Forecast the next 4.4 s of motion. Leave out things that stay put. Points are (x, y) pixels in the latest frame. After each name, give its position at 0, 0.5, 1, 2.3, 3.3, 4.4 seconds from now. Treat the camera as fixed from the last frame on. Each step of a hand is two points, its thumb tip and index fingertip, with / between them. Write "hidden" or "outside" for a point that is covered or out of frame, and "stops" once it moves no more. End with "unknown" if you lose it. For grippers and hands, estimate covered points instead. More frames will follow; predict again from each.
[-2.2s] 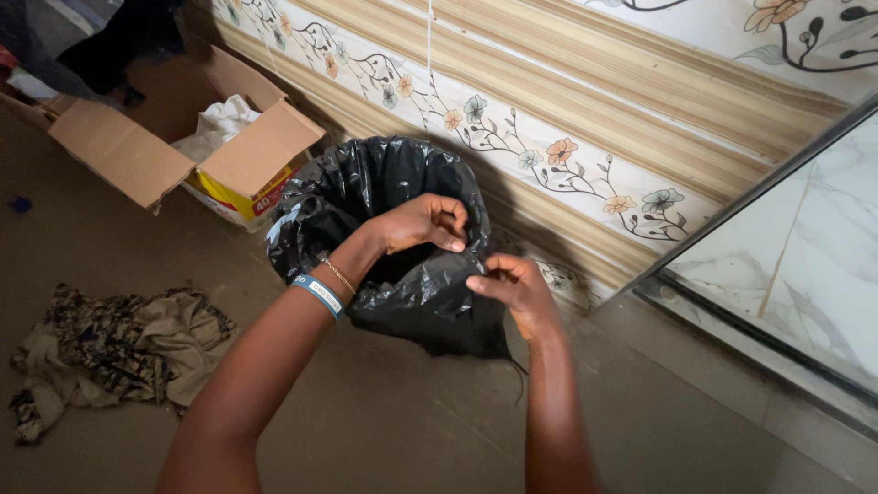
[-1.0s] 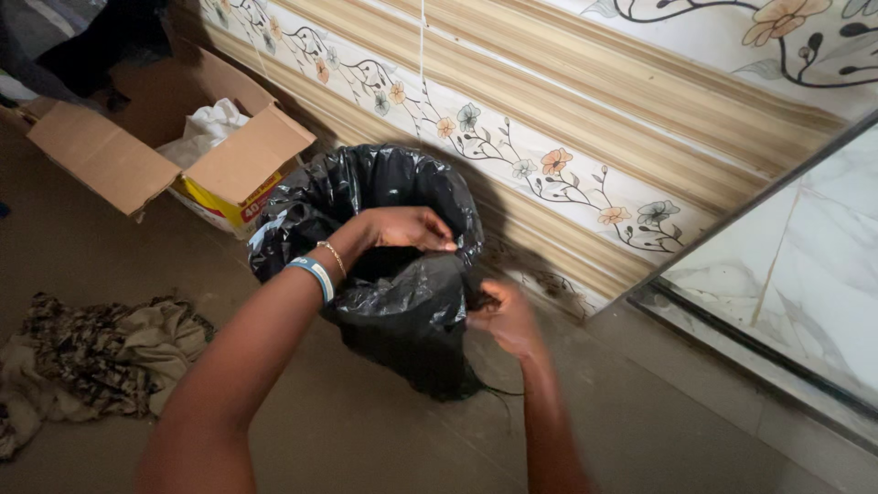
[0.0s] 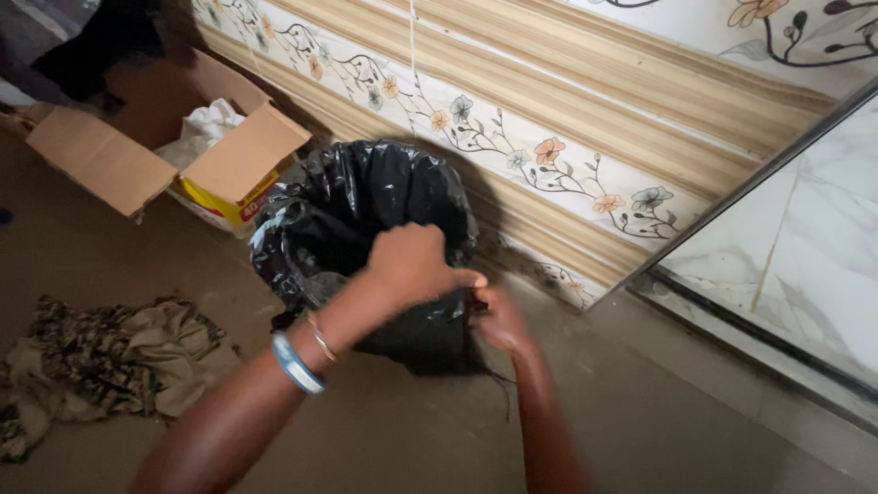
small waste bin lined with a black plastic bag: (370, 250) (364, 248) (345, 237) (332, 234) (328, 232) (322, 229)
left hand: (472, 283)/(424, 265) (456, 251)/(437, 253) (407, 215)/(381, 226) (360, 190)/(337, 216) (343, 187)/(338, 209) (393, 257)/(343, 229)
right hand: (474, 318)/(460, 306) (454, 308)/(469, 302) (419, 299)/(430, 283) (376, 314)/(391, 316) (388, 315)/(386, 316) (340, 176)/(335, 180)

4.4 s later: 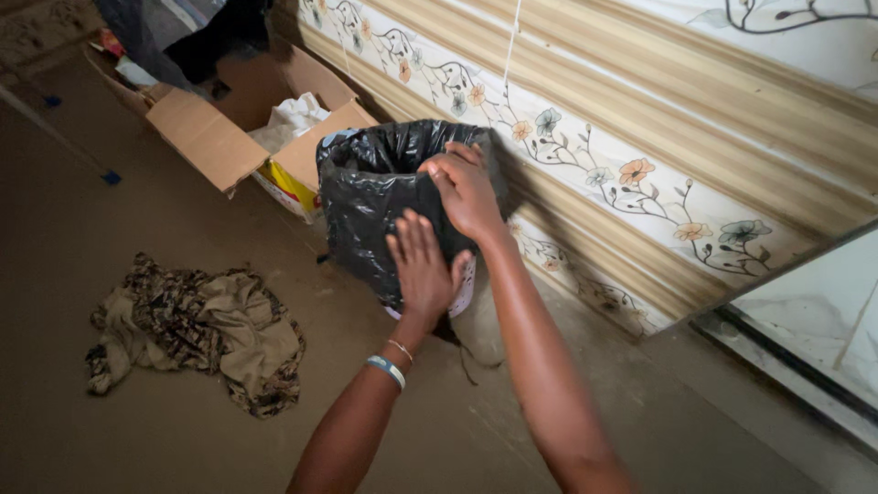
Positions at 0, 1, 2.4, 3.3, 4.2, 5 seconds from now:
small waste bin lined with a black plastic bag: (403, 217) (404, 221) (425, 237) (439, 242) stops
left hand: (465, 253)/(420, 219) (459, 277)/(460, 240) (483, 286)/(464, 250) (518, 275)/(511, 260) (486, 294)/(486, 289) (429, 284)/(439, 271)
right hand: (432, 167)/(425, 170) (434, 182)/(427, 185) (529, 256)/(517, 233) (513, 304)/(518, 299) (509, 301)/(505, 274) (462, 282)/(464, 272)

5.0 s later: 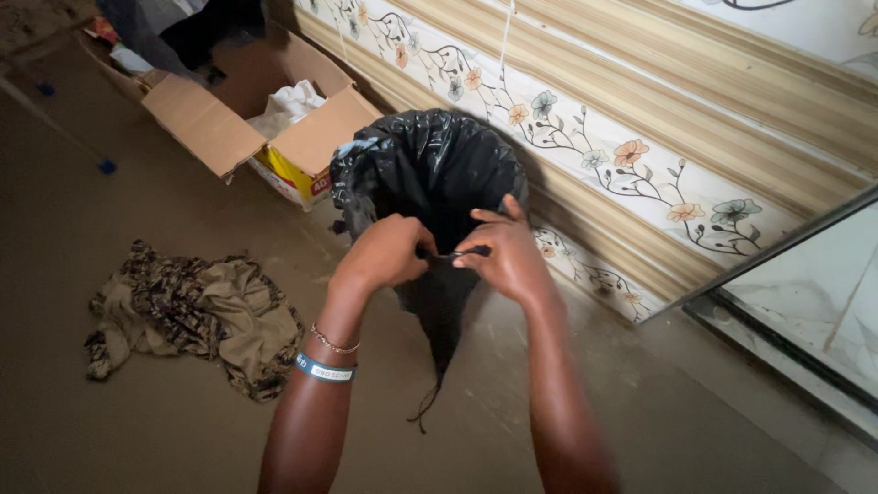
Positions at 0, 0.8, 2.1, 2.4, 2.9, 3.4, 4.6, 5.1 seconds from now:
left hand: (423, 269)/(433, 255) (412, 281)/(421, 258) (415, 271)/(411, 259) (440, 270)/(435, 260) (417, 276)/(431, 257) (473, 245)/(470, 241) (478, 234)/(480, 232) (486, 231)/(485, 224)
right hand: (456, 266)/(458, 256) (463, 280)/(460, 260) (445, 274)/(452, 262) (444, 273)/(452, 268) (457, 282)/(448, 255) (521, 251)/(532, 248) (505, 262)/(512, 259) (510, 259)/(513, 254)

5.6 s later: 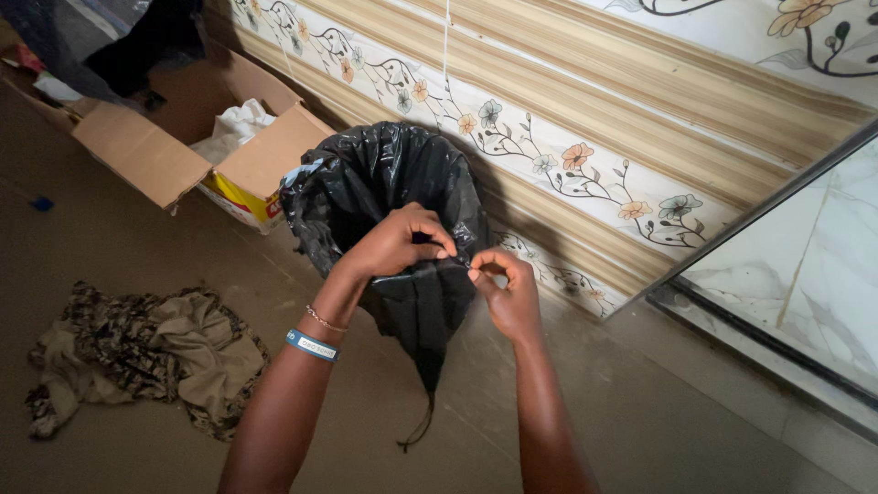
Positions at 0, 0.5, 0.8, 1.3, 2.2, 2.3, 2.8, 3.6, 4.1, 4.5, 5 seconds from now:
right hand: (469, 273)/(472, 269) (464, 276)/(470, 270) (463, 273)/(462, 269) (447, 284)/(461, 282) (451, 289)/(460, 280) (455, 289)/(463, 282) (460, 278)/(460, 269) (441, 292)/(456, 288) (448, 285)/(453, 281) (444, 297)/(455, 293) (452, 294)/(457, 285)

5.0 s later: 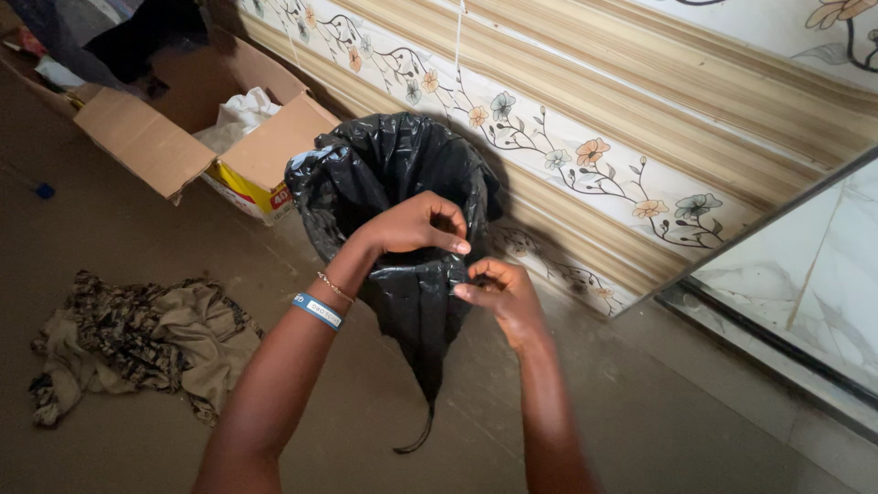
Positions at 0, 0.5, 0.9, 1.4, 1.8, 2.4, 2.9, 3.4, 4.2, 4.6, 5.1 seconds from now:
left hand: (465, 252)/(460, 245) (448, 263)/(448, 254) (450, 257)/(453, 254) (455, 255)/(452, 261) (459, 250)/(443, 257) (453, 268)/(437, 263) (458, 257)/(438, 258) (454, 258)/(449, 259) (458, 261)/(424, 252) (451, 272)/(431, 262) (455, 265)/(440, 263)
right hand: (459, 291)/(464, 281) (449, 290)/(467, 289) (453, 294)/(464, 289) (451, 292)/(453, 289) (449, 294)/(463, 298) (447, 298)/(468, 292) (447, 298)/(458, 297) (442, 301)/(454, 305) (433, 327)/(446, 306) (437, 309)/(461, 305) (442, 305)/(443, 302)

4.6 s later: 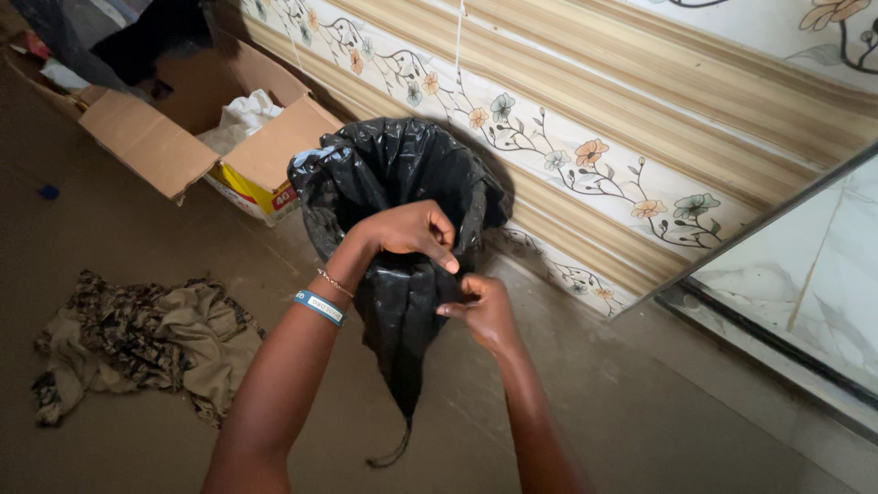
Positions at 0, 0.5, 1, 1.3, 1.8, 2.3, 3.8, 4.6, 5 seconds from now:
left hand: (452, 270)/(432, 260) (456, 263)/(441, 261) (454, 262)/(436, 259) (455, 263)/(440, 262) (453, 262)/(441, 261) (451, 266)/(435, 264) (421, 276)/(438, 268) (405, 226)/(412, 222) (433, 276)/(434, 262)
right hand: (438, 307)/(462, 303) (443, 303)/(444, 300) (437, 313)/(456, 311) (435, 317)/(454, 324) (432, 326)/(444, 324) (439, 311)/(431, 309) (430, 303)/(447, 311) (423, 293)/(432, 287) (426, 281)/(429, 279)

